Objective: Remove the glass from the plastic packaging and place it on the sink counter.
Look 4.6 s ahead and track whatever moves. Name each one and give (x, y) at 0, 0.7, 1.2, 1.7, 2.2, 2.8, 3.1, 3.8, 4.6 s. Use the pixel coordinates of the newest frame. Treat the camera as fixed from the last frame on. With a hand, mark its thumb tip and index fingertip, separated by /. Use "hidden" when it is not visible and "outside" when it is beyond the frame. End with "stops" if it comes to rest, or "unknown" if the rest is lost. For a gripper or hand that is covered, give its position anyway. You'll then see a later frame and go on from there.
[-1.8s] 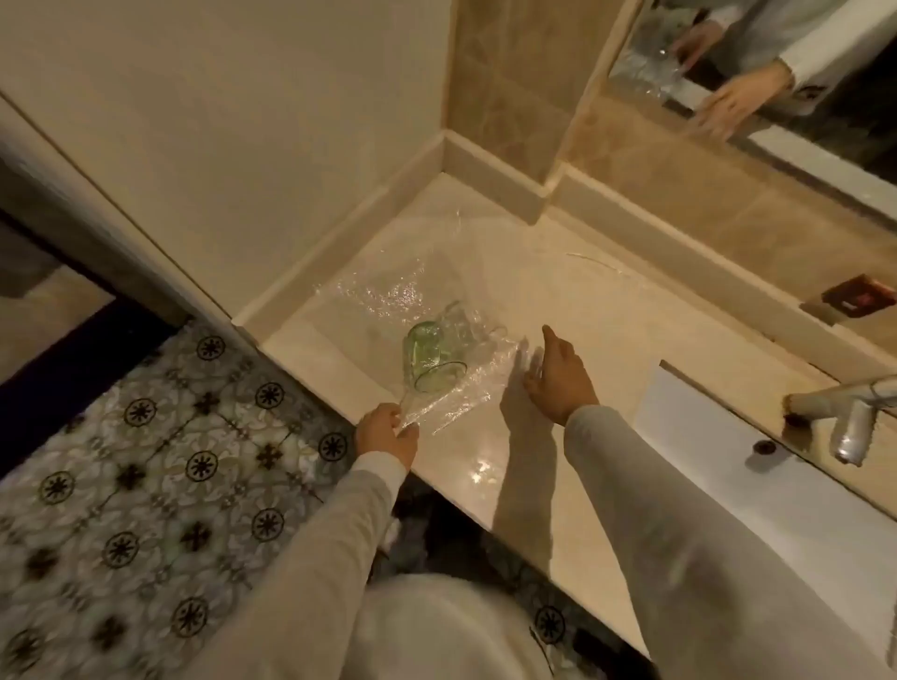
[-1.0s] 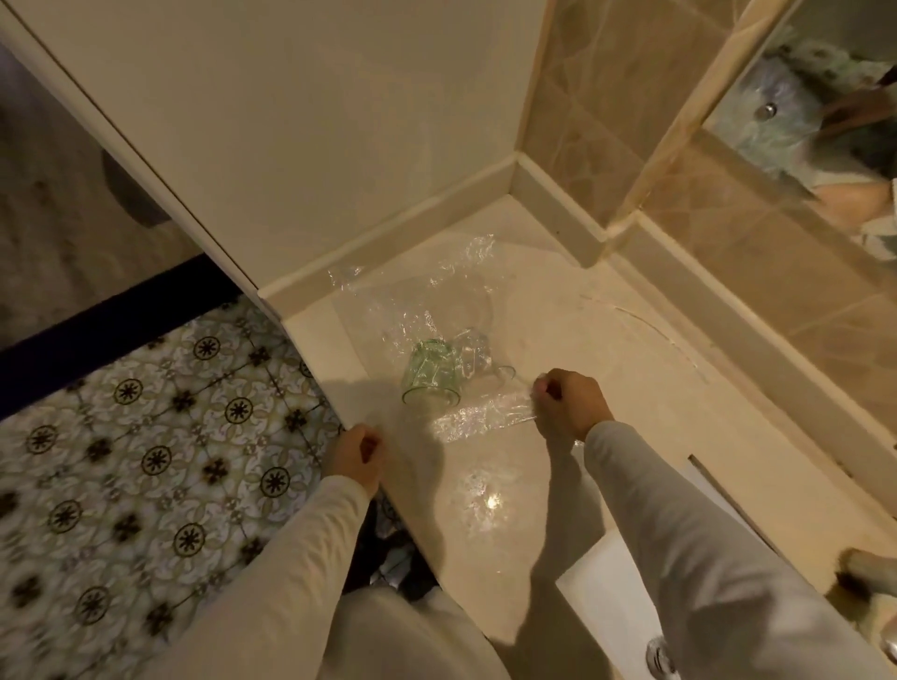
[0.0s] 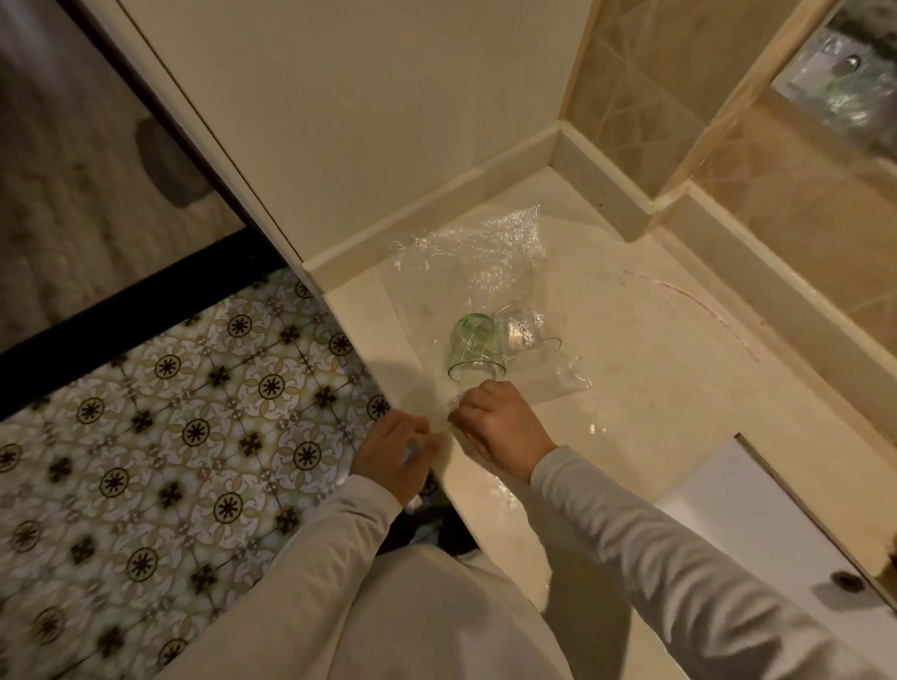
clear plastic bag: (479, 311) (477, 314) (474, 312) (477, 308) (486, 312) (492, 306) (497, 300) (501, 311) (480, 307)
left hand: (434, 434)/(424, 430) (440, 392)/(437, 396) (462, 384)/(438, 387) (517, 388)/(534, 365) (521, 395)/(528, 371) (477, 424)/(513, 379) (515, 364)/(531, 344) (498, 407)/(490, 378) (472, 322)/(481, 311)
right hand: (460, 414)/(460, 421) (508, 416)/(501, 401) (560, 411)/(535, 385) (572, 417)/(561, 410) (613, 421)/(614, 433) (607, 390)/(597, 384) (604, 378)/(608, 367) (552, 380)/(545, 404) (502, 417)/(500, 411)

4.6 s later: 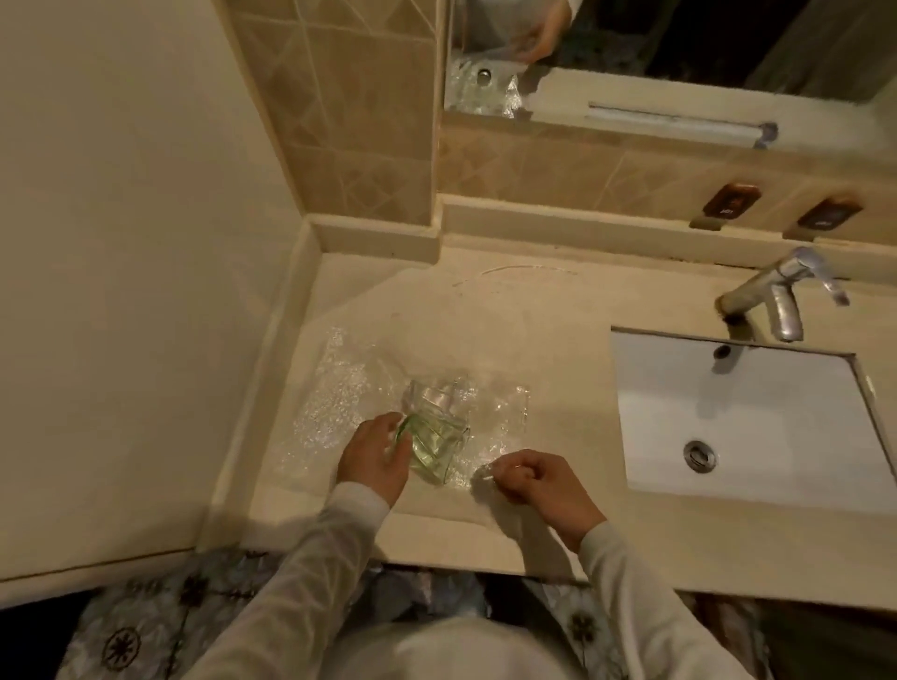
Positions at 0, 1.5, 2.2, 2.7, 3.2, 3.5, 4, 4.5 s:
green drinking glass: (432, 444) (453, 462) (471, 458) (493, 460) (516, 458) (517, 454) (561, 433) (605, 367)
clear plastic bag: (399, 418) (403, 434) (401, 435) (408, 442) (407, 441) (398, 441) (404, 440) (409, 436)
left hand: (406, 436)/(400, 418) (408, 465)/(422, 446) (437, 469)/(452, 453) (463, 458)/(467, 446) (478, 463)/(495, 456) (475, 470)/(483, 453) (484, 452)/(496, 432) (562, 378)/(571, 352)
right hand: (500, 481)/(494, 479) (537, 451)/(524, 454) (554, 454)/(544, 455) (565, 452)/(556, 456) (549, 449)/(539, 447) (538, 467)/(538, 457) (575, 441)/(576, 426) (613, 371)/(610, 360)

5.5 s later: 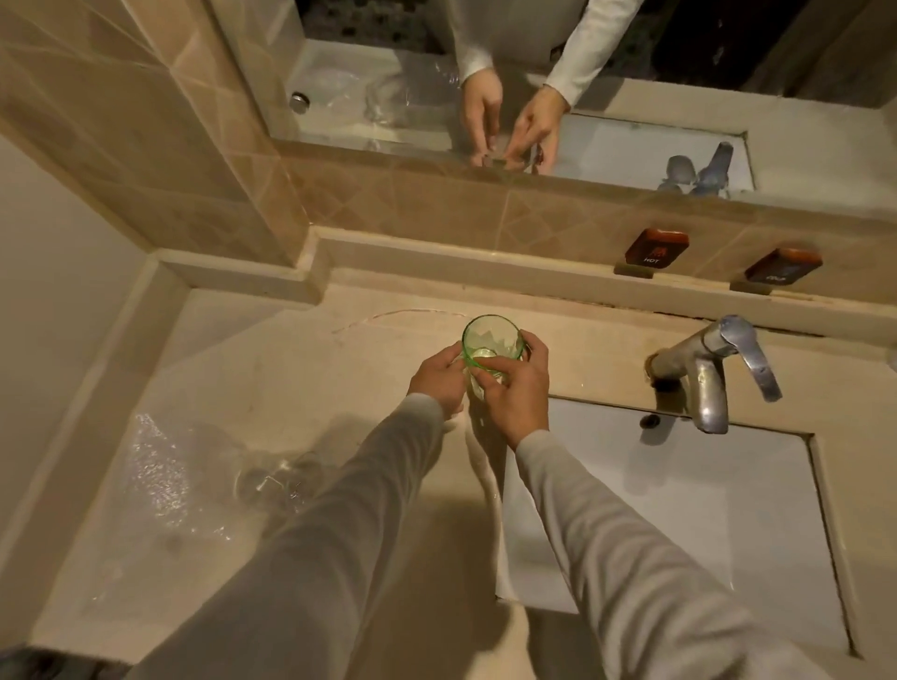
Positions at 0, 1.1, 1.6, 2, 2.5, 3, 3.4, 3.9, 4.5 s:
clear drinking glass: (276, 484) (276, 484) (283, 475) (289, 467) (310, 488) (312, 490) (328, 498) (332, 519) (363, 535)
clear plastic bag: (224, 512) (224, 512) (217, 534) (231, 527) (235, 529) (235, 530) (236, 539) (234, 551) (258, 534)
left hand: (472, 361)/(480, 344) (232, 489)/(242, 478) (243, 508)/(249, 469) (247, 484)/(256, 447) (261, 477)/(274, 461) (288, 473)/(298, 453) (284, 481)/(300, 480) (279, 500)/(299, 498) (333, 513)/(331, 484)
right hand: (480, 373)/(483, 365) (409, 467)/(403, 502) (307, 504)/(301, 521) (314, 498)/(304, 515) (357, 491)/(339, 517) (374, 502)/(352, 531) (373, 510)/(349, 536) (387, 523)/(359, 554) (371, 542)/(374, 524)

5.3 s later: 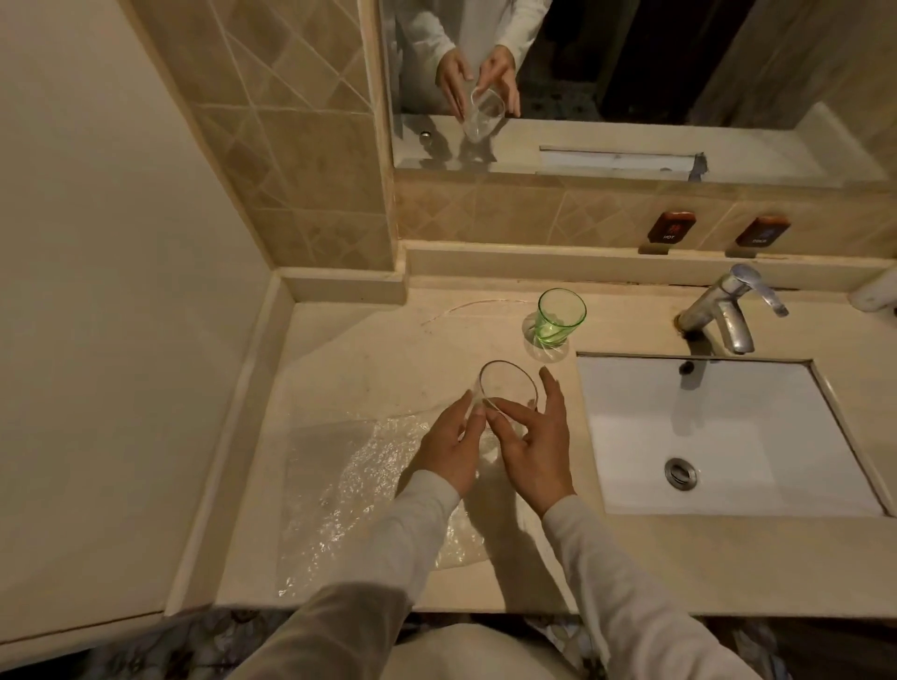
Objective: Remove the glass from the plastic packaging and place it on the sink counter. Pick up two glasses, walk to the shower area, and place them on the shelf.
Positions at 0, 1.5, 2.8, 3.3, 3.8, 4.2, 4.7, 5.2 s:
clear drinking glass: (505, 397) (495, 312) stops
clear plastic bag: (376, 502) (376, 502) (402, 517) (441, 481) (364, 423) (362, 423) (348, 399) (348, 399)
left hand: (481, 402)/(477, 388) (474, 288)/(491, 304) (432, 428)/(422, 428) (403, 398)/(401, 407) (333, 404)/(302, 374) (360, 463)/(321, 407) (457, 359)/(411, 314) (526, 330)/(486, 290)
right hand: (490, 412)/(488, 399) (488, 321)/(505, 323) (542, 520)/(573, 510) (488, 509)/(544, 515) (425, 400)/(425, 401) (368, 482)/(369, 432) (491, 344)/(532, 312) (530, 326)/(587, 296)

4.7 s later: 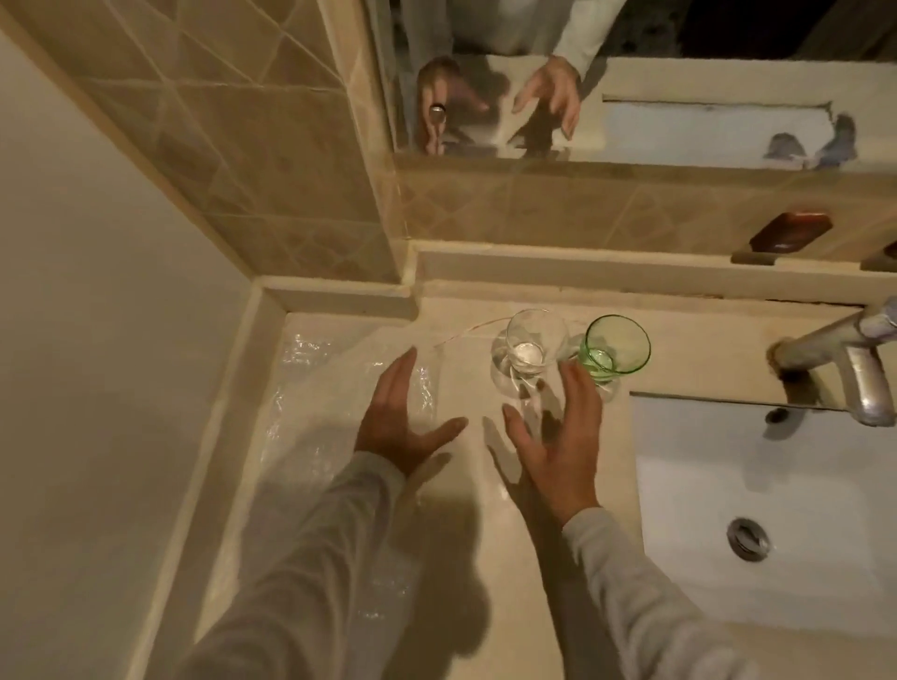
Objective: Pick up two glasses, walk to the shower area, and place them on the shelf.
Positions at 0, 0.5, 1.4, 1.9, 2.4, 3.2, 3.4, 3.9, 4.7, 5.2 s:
green drinking glass: (612, 349) (612, 351) (633, 446) outside hidden hidden hidden hidden hidden hidden
clear drinking glass: (533, 344) (533, 341) (523, 396) outside hidden hidden hidden hidden hidden hidden
left hand: (471, 420)/(417, 350) (567, 374)/(518, 312) (547, 452)/(525, 375) outside unknown
right hand: (518, 402)/(576, 361) (573, 366)/(654, 327) (585, 478)/(660, 445) outside unknown

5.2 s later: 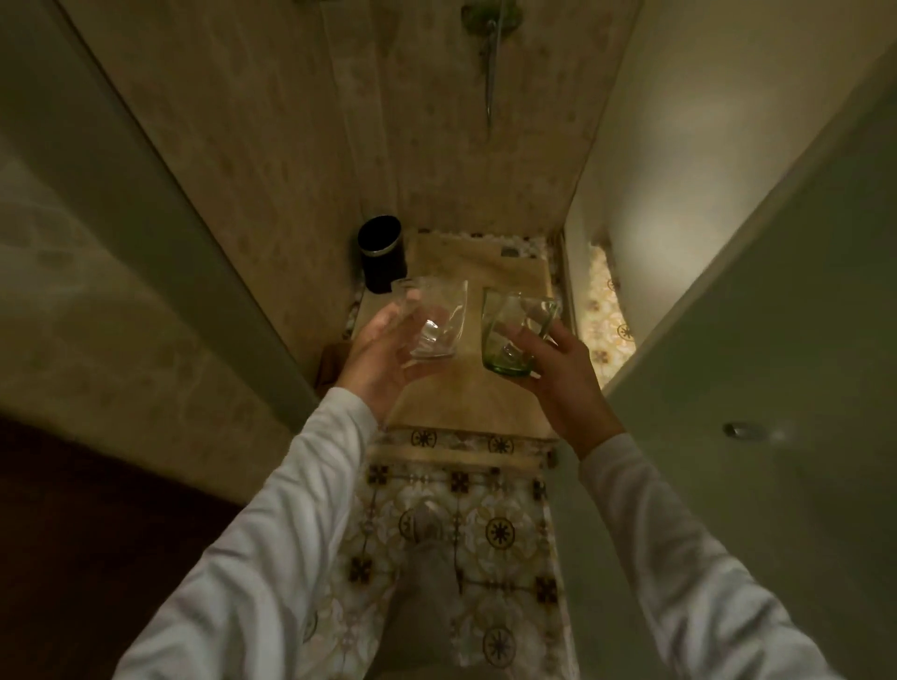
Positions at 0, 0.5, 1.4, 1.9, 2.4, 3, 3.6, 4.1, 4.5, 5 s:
green drinking glass: (516, 332) (466, 188) (499, 62) (493, 12) outside outside outside outside stops
clear drinking glass: (430, 318) (399, 189) (451, 71) (448, 26) outside outside outside outside stops
left hand: (422, 296)/(426, 297) (393, 167)/(400, 177) (449, 52)/(448, 65) (447, 7)/(445, 23) outside outside outside outside outside outside
right hand: (506, 322)/(513, 299) (455, 176)/(466, 171) (495, 53)/(496, 45) (489, 2)/(487, 1) outside outside outside outside stops

